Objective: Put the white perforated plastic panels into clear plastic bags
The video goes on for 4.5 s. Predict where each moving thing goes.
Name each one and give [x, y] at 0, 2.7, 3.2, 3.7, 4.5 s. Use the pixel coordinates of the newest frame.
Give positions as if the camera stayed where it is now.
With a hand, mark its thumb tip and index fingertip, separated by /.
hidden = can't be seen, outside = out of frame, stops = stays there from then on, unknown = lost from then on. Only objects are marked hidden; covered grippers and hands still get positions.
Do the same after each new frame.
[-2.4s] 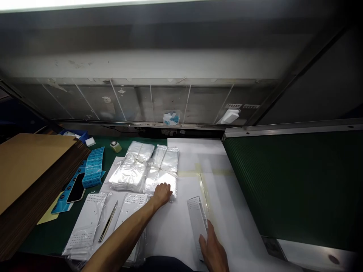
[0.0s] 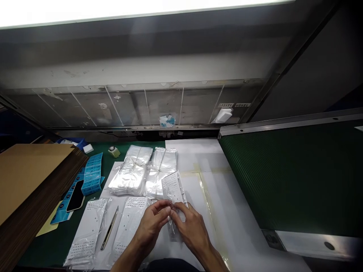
white perforated plastic panel set: [175, 196] [173, 237] [174, 226] [176, 213] [131, 230]
clear plastic bag: [172, 221] [175, 218] [175, 217] [175, 216] [131, 231]
left hand: [169, 204]/[171, 202] [156, 223]/[163, 219] unknown

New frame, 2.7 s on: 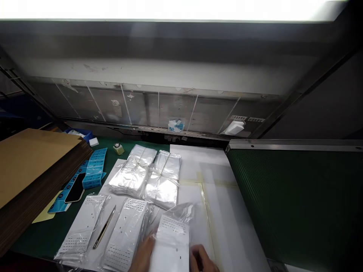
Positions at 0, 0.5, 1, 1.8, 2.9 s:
white perforated plastic panel set: [171, 251] [175, 239] [179, 227] [128, 235] [127, 243]
clear plastic bag: [175, 230] [176, 230] [178, 230] [128, 237] [126, 245]
stack of bagged white panels: [126, 234] [126, 234] [126, 234] [126, 234] [112, 238]

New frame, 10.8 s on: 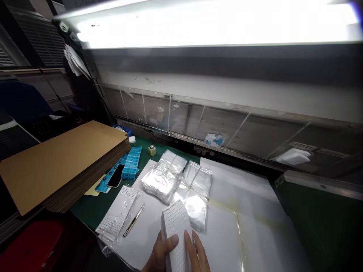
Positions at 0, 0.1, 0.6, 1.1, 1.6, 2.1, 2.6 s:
white perforated plastic panel set: [178, 236] [180, 230] [208, 253] [231, 271] [229, 265] [206, 227] [204, 219]
clear plastic bag: hidden hidden hidden hidden [191, 216] [193, 222] [199, 239]
left hand: [173, 235]/[178, 220] [171, 233]/[177, 222] [196, 229]/[198, 232] [202, 220]/[200, 217] [192, 210]/[193, 206] [197, 207]/[196, 209] [193, 225]/[192, 226]

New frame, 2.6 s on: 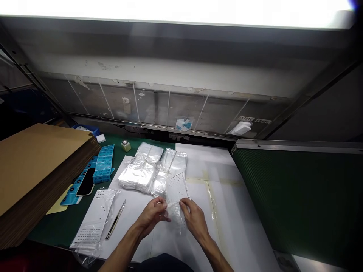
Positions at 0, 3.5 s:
white perforated plastic panel set: [178, 195] [163, 229]
clear plastic bag: [175, 213] [163, 231]
left hand: [168, 203]/[168, 204] [162, 215]/[161, 207]
right hand: [182, 202]/[179, 205] [173, 225]/[173, 222]

